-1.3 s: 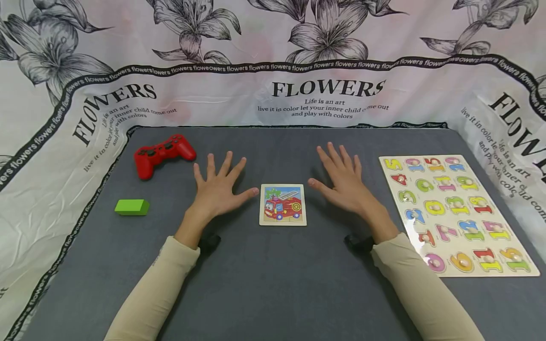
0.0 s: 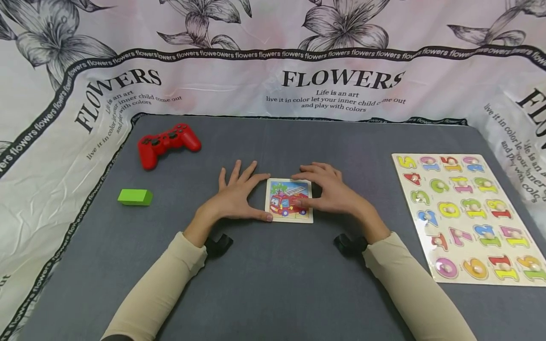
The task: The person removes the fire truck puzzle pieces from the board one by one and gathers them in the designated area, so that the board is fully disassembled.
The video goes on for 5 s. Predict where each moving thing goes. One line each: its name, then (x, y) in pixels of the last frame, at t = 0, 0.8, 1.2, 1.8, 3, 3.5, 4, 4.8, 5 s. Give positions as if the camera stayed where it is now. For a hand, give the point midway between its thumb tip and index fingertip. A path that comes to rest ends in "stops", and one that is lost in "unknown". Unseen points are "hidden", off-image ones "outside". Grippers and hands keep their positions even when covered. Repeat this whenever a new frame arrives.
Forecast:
right hand: (299, 191) (280, 183) (280, 187) (279, 189) (281, 189) stops

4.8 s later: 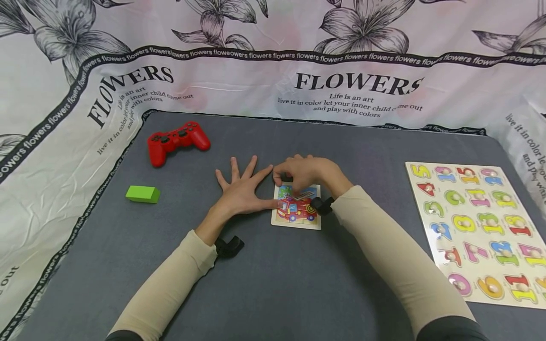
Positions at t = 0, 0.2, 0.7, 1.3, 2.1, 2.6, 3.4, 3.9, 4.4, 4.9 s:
green and blue corner jigsaw piece: (284, 191) (284, 191) (284, 191) (284, 191) (285, 191) (284, 191) (296, 180) (316, 160) (313, 150) (309, 147)
right hand: (294, 192) (294, 192) (293, 191) (292, 191) (292, 190) (290, 187) (300, 175) (321, 156) (319, 145) (315, 142)

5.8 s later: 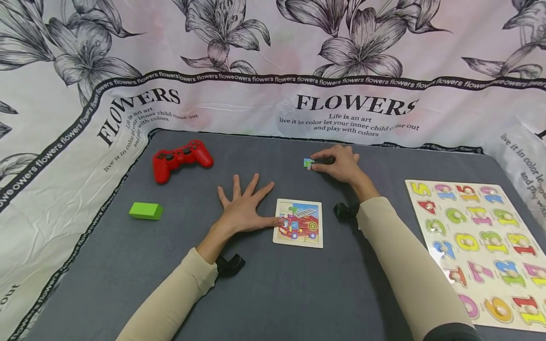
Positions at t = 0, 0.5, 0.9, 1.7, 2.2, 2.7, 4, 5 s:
right hand: (316, 162) (311, 163) (312, 163) (314, 159) (321, 167) (313, 161) (306, 157) (309, 157)

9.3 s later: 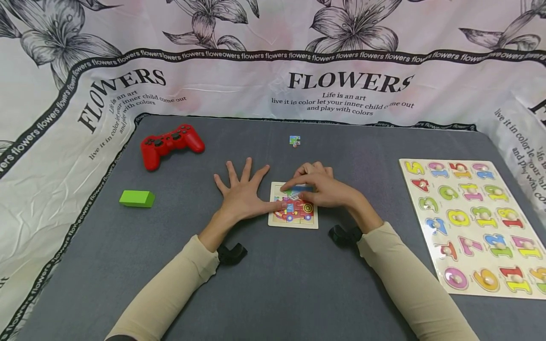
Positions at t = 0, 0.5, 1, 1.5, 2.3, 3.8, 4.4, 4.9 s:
blue jigsaw piece with green tab: (293, 192) (293, 192) (293, 192) (294, 190) (294, 191) (293, 190) (297, 177) (320, 153)
right hand: (296, 193) (296, 193) (296, 192) (296, 192) (298, 189) (298, 186) (304, 175) (325, 150)

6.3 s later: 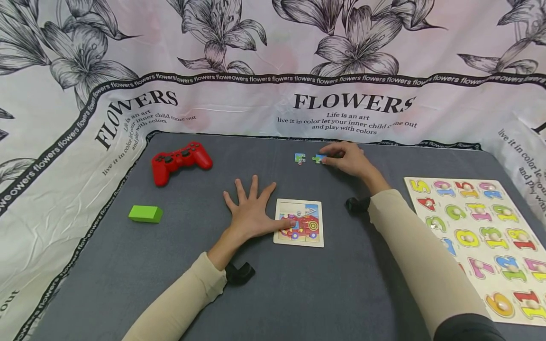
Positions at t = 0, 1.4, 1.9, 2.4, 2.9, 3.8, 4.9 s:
right hand: (325, 156) (326, 158) (332, 156) (317, 201) (313, 215) stops

